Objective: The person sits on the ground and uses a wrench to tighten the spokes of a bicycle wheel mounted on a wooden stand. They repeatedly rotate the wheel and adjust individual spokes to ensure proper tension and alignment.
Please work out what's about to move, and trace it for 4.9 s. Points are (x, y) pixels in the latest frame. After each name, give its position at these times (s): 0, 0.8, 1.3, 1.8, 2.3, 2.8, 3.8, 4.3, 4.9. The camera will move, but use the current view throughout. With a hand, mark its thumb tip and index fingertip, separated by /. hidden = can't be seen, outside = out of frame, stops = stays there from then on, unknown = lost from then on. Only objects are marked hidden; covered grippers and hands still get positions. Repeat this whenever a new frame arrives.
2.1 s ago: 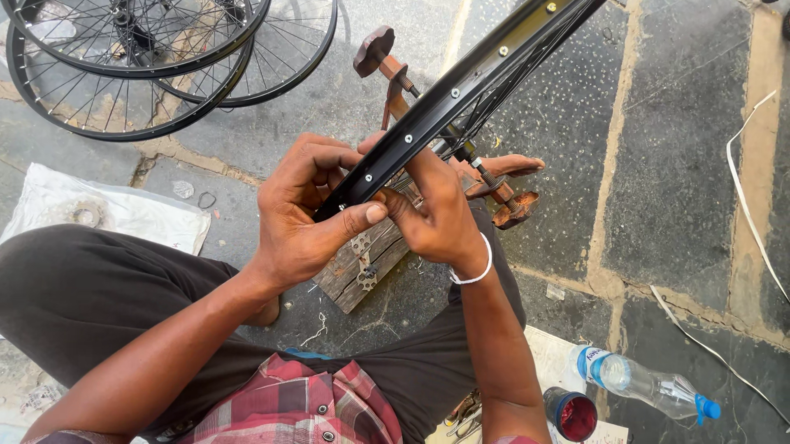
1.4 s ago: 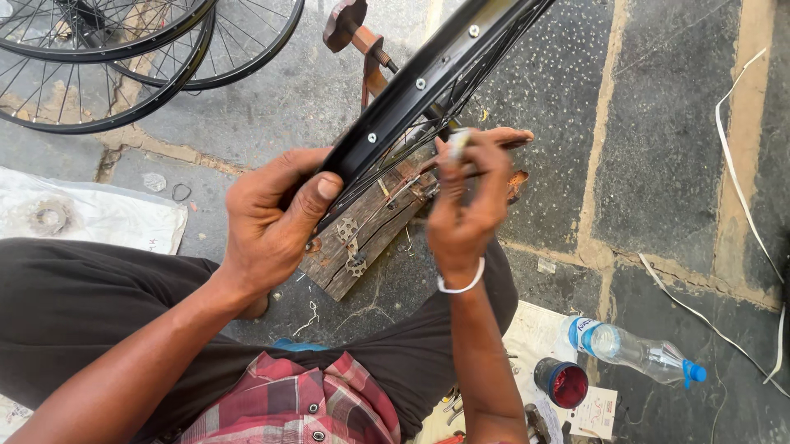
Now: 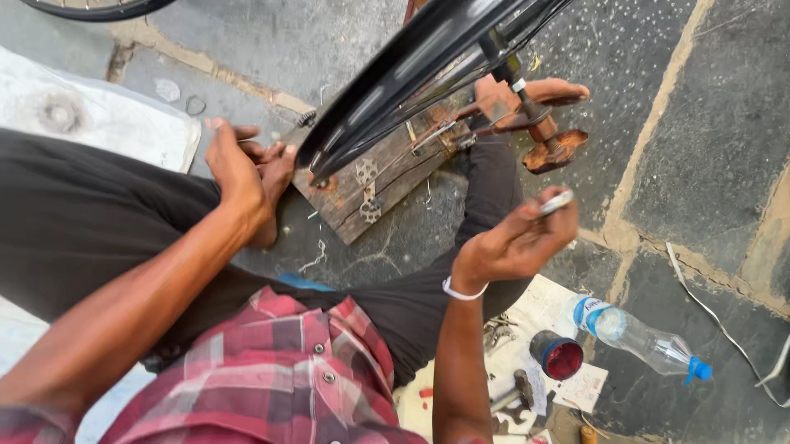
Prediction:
black spoked bicycle wheel: (426, 74) (380, 120) (390, 120) (402, 112) (456, 94) (395, 111) (453, 96) (398, 109) (430, 108)
small round metal spoke wrench: (555, 202) hidden hidden hidden hidden hidden hidden hidden (367, 199)
left hand: (236, 111)/(274, 122) (308, 205)/(312, 206) (344, 203)/(334, 189) (346, 193)/(335, 187) (423, 119)/(429, 43) (345, 198)/(332, 165) (415, 153)/(389, 83) (344, 202)/(332, 183) (345, 223)/(329, 168)
right hand: (523, 209)/(536, 199) (378, 164)/(395, 196) (378, 164)/(394, 195) (377, 163)/(393, 195) (375, 164)/(394, 195) (377, 160)/(395, 193) (377, 165)/(395, 197) (376, 164)/(395, 195) (362, 215)/(381, 192)

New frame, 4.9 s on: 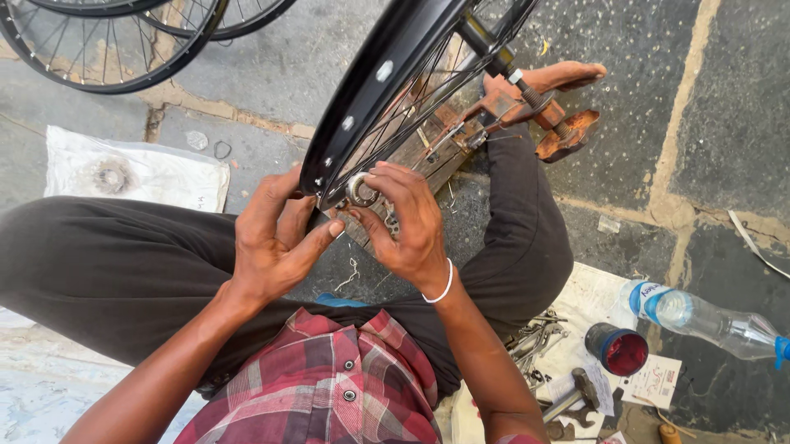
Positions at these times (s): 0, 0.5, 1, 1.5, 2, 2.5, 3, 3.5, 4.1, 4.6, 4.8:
black spoked bicycle wheel: (407, 86) outside outside outside outside outside outside (485, 6) (431, 52) (413, 72) (446, 61)
small round metal spoke wrench: (360, 189) (392, 105) (397, 100) hidden hidden hidden (434, 81) (407, 91) (460, 47) (435, 189) (445, 211)
left hand: (335, 214)/(308, 159) (371, 159)/(336, 65) (370, 160)/(335, 59) (377, 161)/(360, 62) (375, 154)/(357, 77) (375, 170)/(349, 67) (398, 56)/(368, 52) (387, 69)/(373, 41) (400, 30)/(389, 15) (295, 76)/(304, 87) (360, 123)/(354, 120)
right hand: (357, 205)/(373, 180) (378, 108)/(386, 60) (383, 108)/(393, 60) (359, 109)/(402, 83) (395, 113)/(398, 53) (398, 116)/(417, 94) (430, 95)/(443, 55) (397, 118)/(428, 65) (463, 76)/(466, 61) (437, 207)/(433, 207) (447, 215)/(443, 220)

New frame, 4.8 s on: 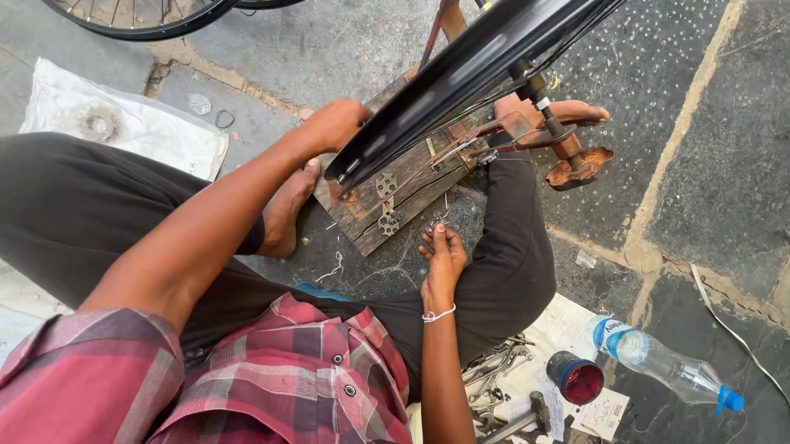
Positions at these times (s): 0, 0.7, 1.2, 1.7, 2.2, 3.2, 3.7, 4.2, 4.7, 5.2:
black spoked bicycle wheel: (467, 80) (469, 96) (469, 93) (470, 91) (462, 94) (458, 101) (458, 97) (448, 89) (521, 74) (573, 87)
small round metal spoke wrench: (438, 223) (425, 213) (357, 205) (351, 210) (359, 200) (348, 211) (352, 206) (385, 206) (412, 188) (460, 157)
left hand: (372, 125)/(365, 120) (376, 140)/(346, 152) (373, 140)/(349, 148) (378, 141)/(348, 153) (377, 139)/(351, 146) (368, 141)/(351, 146) (372, 137)/(348, 148) (357, 138)/(348, 135) (370, 184)/(365, 164) (447, 147)/(439, 122)
right hand: (439, 228)/(434, 231) (412, 223)/(419, 218) (323, 206)/(356, 211) (329, 197)/(352, 210) (346, 190)/(360, 199) (334, 201)/(352, 211) (341, 195)/(356, 206) (372, 213)/(381, 210) (396, 185)/(411, 151) (455, 140)/(475, 134)

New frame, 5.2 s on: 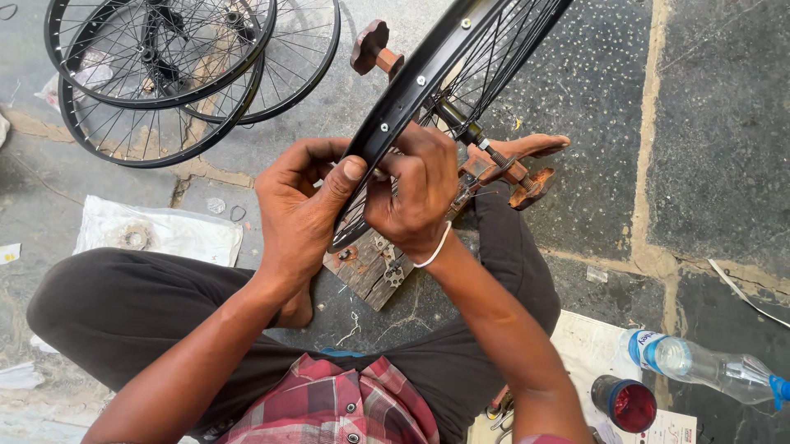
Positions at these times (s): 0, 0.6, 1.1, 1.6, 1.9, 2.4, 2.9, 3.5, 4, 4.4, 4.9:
black spoked bicycle wheel: (447, 105) (384, 119) (403, 134) (401, 146) (398, 146) (393, 143) (370, 124) (388, 143) (416, 95) (431, 68) (430, 63)
small round metal spoke wrench: (380, 175) (455, 166) (373, 215) (374, 217) (375, 217) (377, 218) (376, 218) (375, 218) hidden hidden hidden
left hand: (359, 167)/(358, 152) (289, 167)/(318, 154) (269, 193)/(285, 204) (335, 247)/(319, 224) (338, 239)/(321, 216) (338, 227)/(322, 224) (355, 168)/(321, 117) (331, 227)/(314, 212) (348, 206)/(326, 145) (356, 201)/(342, 150) (358, 199)/(357, 125)
right hand: (375, 164)/(385, 154) (437, 184)/(449, 169) (366, 224)/(372, 214) (367, 225)/(374, 216) (368, 225)/(375, 217) (369, 226)/(375, 218) (371, 229)/(379, 218) (367, 226)/(374, 216) (356, 171)/(362, 134) (355, 178)/(366, 132) (354, 171)/(370, 140)

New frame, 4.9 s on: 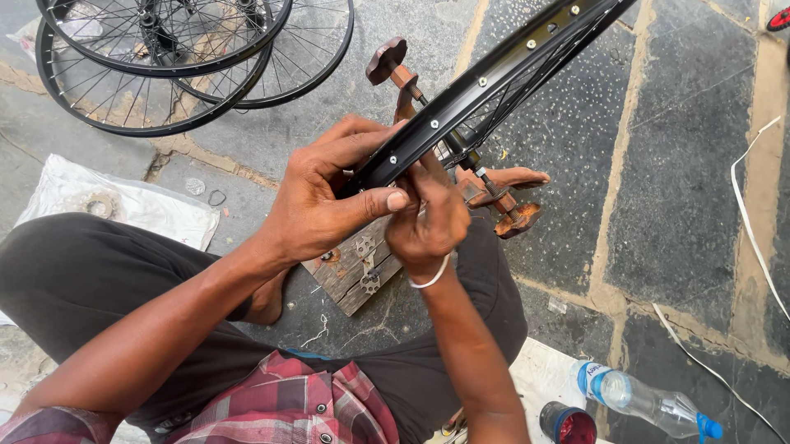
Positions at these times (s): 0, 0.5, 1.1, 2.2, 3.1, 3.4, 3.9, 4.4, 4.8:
black spoked bicycle wheel: (488, 92) (496, 88) (492, 106) (479, 99) (479, 96) (480, 101) (462, 127) (423, 152) (410, 179)
small round metal spoke wrench: hidden hidden hidden hidden hidden hidden hidden (483, 195) (385, 245)
left hand: (400, 206)/(406, 136) (405, 199)/(388, 135) (406, 208)/(392, 141) (392, 205)/(380, 154) (387, 207)/(385, 150) (393, 205)/(392, 145) (426, 165)/(417, 123) (318, 162)/(359, 144) (262, 179)/(282, 190)
right hand: (394, 178)/(415, 152) (383, 159)/(417, 148) (423, 162)/(436, 145) (392, 187)/(393, 142) (391, 180)/(385, 140) (388, 178)/(398, 133) (395, 160)/(414, 128) (466, 210)/(469, 204) (380, 252)/(388, 244)

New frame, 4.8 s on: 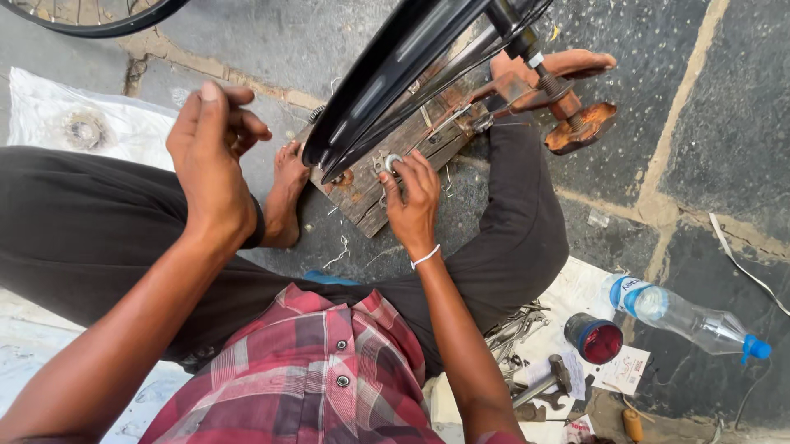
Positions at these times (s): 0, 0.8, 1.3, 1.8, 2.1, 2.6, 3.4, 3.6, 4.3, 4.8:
black spoked bicycle wheel: (420, 76) (406, 78) (412, 69) (408, 73) (405, 76) (407, 71) outside outside outside outside
small round metal spoke wrench: (393, 164) (383, 149) (383, 153) (381, 156) (381, 157) (382, 157) hidden hidden hidden (497, 11)
left hand: (211, 89)/(246, 102) (340, 173)/(327, 139) (342, 163)/(325, 149) unknown
right hand: (387, 173)/(396, 162) (372, 157)/(381, 148) (370, 160)/(380, 149) (371, 165)/(377, 156) (369, 163)/(378, 154) (368, 166)/(379, 153) (388, 68)/(435, 20) (385, 84)/(442, 35) (404, 54)/(457, 27) (494, 27)/outside

